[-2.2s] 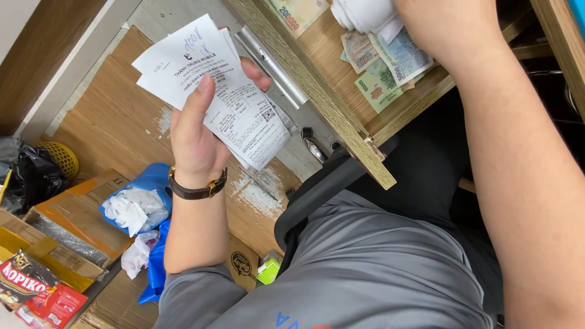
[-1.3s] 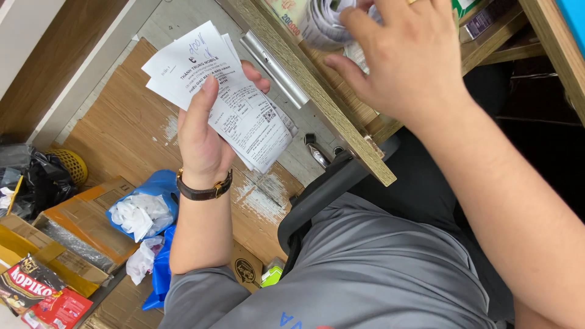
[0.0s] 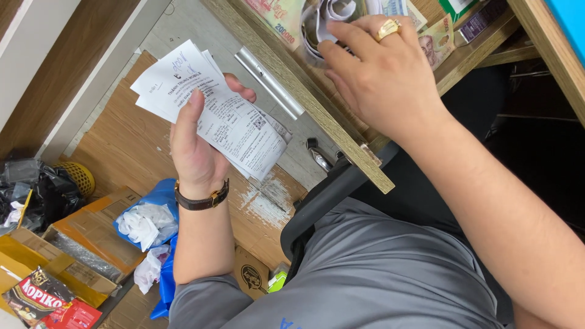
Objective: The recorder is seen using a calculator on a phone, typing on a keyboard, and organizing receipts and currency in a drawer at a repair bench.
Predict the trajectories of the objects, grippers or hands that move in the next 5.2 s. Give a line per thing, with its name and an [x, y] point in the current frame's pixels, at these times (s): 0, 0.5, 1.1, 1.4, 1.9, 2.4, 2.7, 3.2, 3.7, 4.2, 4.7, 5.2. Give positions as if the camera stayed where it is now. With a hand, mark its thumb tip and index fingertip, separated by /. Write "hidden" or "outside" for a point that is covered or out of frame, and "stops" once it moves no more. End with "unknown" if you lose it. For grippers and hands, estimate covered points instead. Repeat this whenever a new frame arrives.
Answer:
thick stack of white receipts: [213, 111] [207, 108] [202, 112] [236, 111] [196, 139] [186, 117] [196, 108] [188, 111] [204, 109] [213, 127] [193, 117] [188, 109]
curled white receipt: [329, 27] [307, 17] [359, 11] [350, 57] [224, 124] [187, 116] [198, 108] [189, 110] [206, 110] hidden hidden hidden
curled white receipt: hidden hidden [307, 23] [307, 23] [307, 23] [306, 35] [326, 31] [349, 28] [402, 102] [248, 134] [206, 118] [196, 110]
curled white receipt: hidden hidden hidden hidden hidden hidden hidden hidden [309, 42] [309, 42] [309, 42] [334, 28]
left hand: [194, 95]/[215, 71] [186, 92]/[208, 73] [177, 95]/[203, 71] [178, 94]/[239, 50] [165, 88]/[208, 45] [163, 103]/[184, 68] [179, 97]/[198, 64] [140, 88]/[192, 68] [180, 99]/[222, 73] [189, 126]/[210, 70] [182, 113]/[206, 71] [179, 115]/[175, 54]
right hand: [331, 70]/[331, 51] [344, 69]/[341, 59] [384, 48]/[372, 20] [370, 73]/outside [255, 151]/[253, 64] [311, 71]/[302, 50] [342, 62]/[335, 39] [392, 61]/[385, 57] [441, 77]/[405, 37] [242, 124]/[239, 47] [274, 132]/[265, 72] [360, 54]/[366, 48]

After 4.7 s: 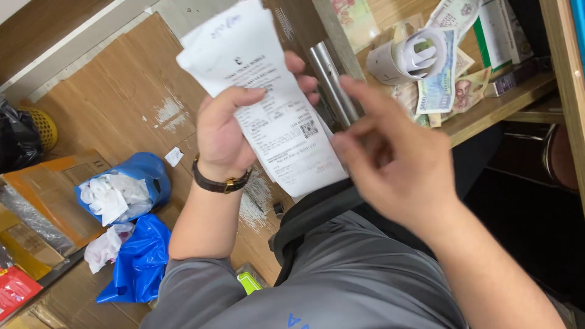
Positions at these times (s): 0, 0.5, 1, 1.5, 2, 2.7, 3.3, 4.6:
thick stack of white receipts: [263, 99] [256, 89] [259, 89] [258, 89] [274, 98] [278, 105] [157, 109] [187, 93]
curled white receipt: [267, 102] [255, 91] [259, 90] [258, 91] [279, 99] hidden hidden hidden
curled white receipt: [407, 57] [418, 53] [524, 54] [494, 112] [458, 178] [298, 108] hidden hidden
bunch of banknotes: [437, 82] [437, 82] [437, 82] [437, 82] [437, 82] [437, 82] [447, 56] outside
left hand: [256, 92]/[291, 57] [249, 93]/[260, 30] [238, 66]/[280, 59] [233, 62]/[281, 61] [214, 63]/[298, 63] [283, 97]/[311, 57] [52, 65]/[81, 54] [119, 62]/[125, 33]
right hand: [346, 135]/[360, 75] [432, 83]/[444, 79] [572, 84]/[552, 60] unknown

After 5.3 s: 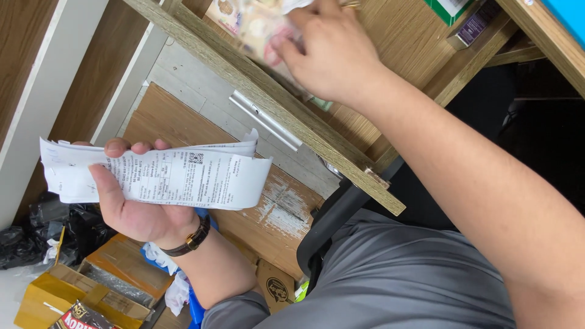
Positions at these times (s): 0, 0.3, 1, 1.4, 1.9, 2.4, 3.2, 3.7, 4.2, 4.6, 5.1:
bunch of banknotes: [265, 35] [275, 42] [264, 41] [257, 36] [252, 41] [248, 44] [279, 48] [274, 54] [279, 50] [273, 48] [270, 45]
left hand: [91, 178]/[86, 152] [91, 179]/[86, 154] [91, 177]/[86, 147] [90, 180]/[91, 151] [102, 175]/[120, 153] [90, 172]/[97, 145] [89, 175]/[81, 148] [98, 173]/[98, 148] [96, 172]/[94, 144] [95, 170]/[99, 144] [97, 170]/[92, 139]
right hand: [282, 42]/[296, 22] [297, 10]/[305, 5] [283, 15]/[290, 5] outside outside [322, 104]/[306, 94] outside outside outside [327, 77]/[346, 50] [287, 41]/[294, 8]

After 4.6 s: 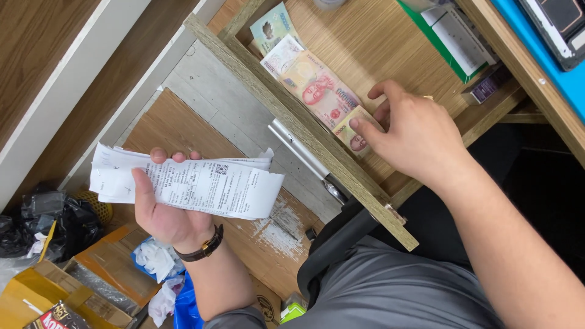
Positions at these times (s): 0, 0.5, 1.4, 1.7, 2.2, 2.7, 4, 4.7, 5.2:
thick stack of white receipts: [187, 183] [197, 185] [189, 188] [190, 186] [192, 185] [190, 184] [331, 253] [274, 214] [403, 75]
bunch of banknotes: [315, 87] [315, 86] [290, 53] [298, 56] [293, 73] [322, 95] stops
left hand: [133, 177]/[140, 153] [138, 178]/[139, 149] [138, 181]/[138, 153] [138, 180]/[143, 155] [138, 177]/[142, 150] [140, 178]/[148, 156] [267, 193]/[277, 162] [208, 215]/[152, 180] [289, 5]/[287, 17]
right hand: [359, 118]/[378, 96] [329, 83]/[338, 56] [305, 74]/[318, 61] [321, 80]/[335, 77] [309, 87]/[330, 76] [396, 142]/[399, 141] [376, 287]/[359, 245] [350, 261]/[339, 228] [413, 80]/[417, 52]

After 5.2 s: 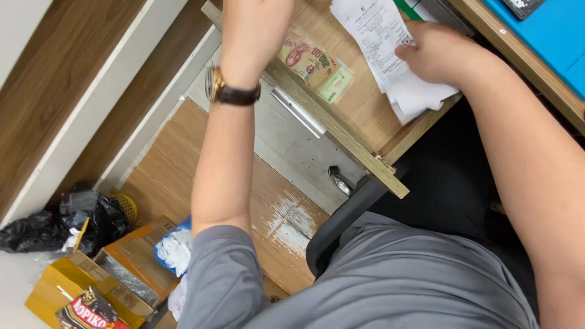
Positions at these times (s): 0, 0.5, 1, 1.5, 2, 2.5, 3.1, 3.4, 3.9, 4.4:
thick stack of white receipts: [388, 46] [373, 38] [376, 45] [408, 37] [408, 37] [408, 37] hidden hidden hidden hidden
small roll of tape: outside outside [349, 12] [396, 14] [396, 14] [396, 14] hidden hidden hidden hidden
wooden drawer: [352, 73] [352, 73] [352, 73] [359, 69] [395, 95] [379, 24] outside outside stops
left hand: outside outside [334, 35]/[330, 15] [349, 153]/[355, 107] [355, 128]/[356, 88] [342, 70]/[308, 48] outside outside outside outside
right hand: [396, 48]/[399, 26] [389, 43]/[401, 6] [395, 24]/[394, 11] [571, 258]/[568, 251] [564, 326]/[552, 326] [552, 309]/[548, 307] outside outside outside outside

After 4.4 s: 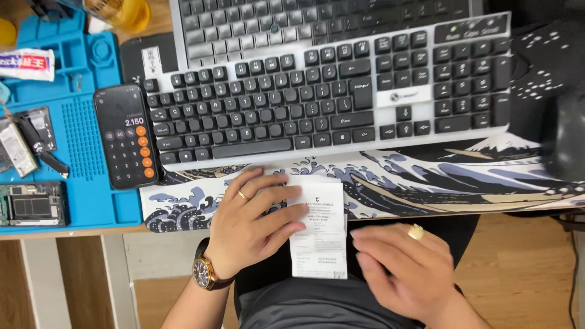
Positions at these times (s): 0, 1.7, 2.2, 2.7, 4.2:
small pile of white receipts: [317, 228] [322, 203] [293, 211] [274, 225] [349, 193]
black computer mouse: [567, 128] outside hidden hidden [578, 148]
left hand: [306, 235]/[304, 209] [322, 243]/[295, 172] [299, 224]/[278, 166] [175, 168]/[102, 131] [328, 279]/[324, 200]
right hand: [361, 247]/[361, 238] [558, 132]/outside unknown

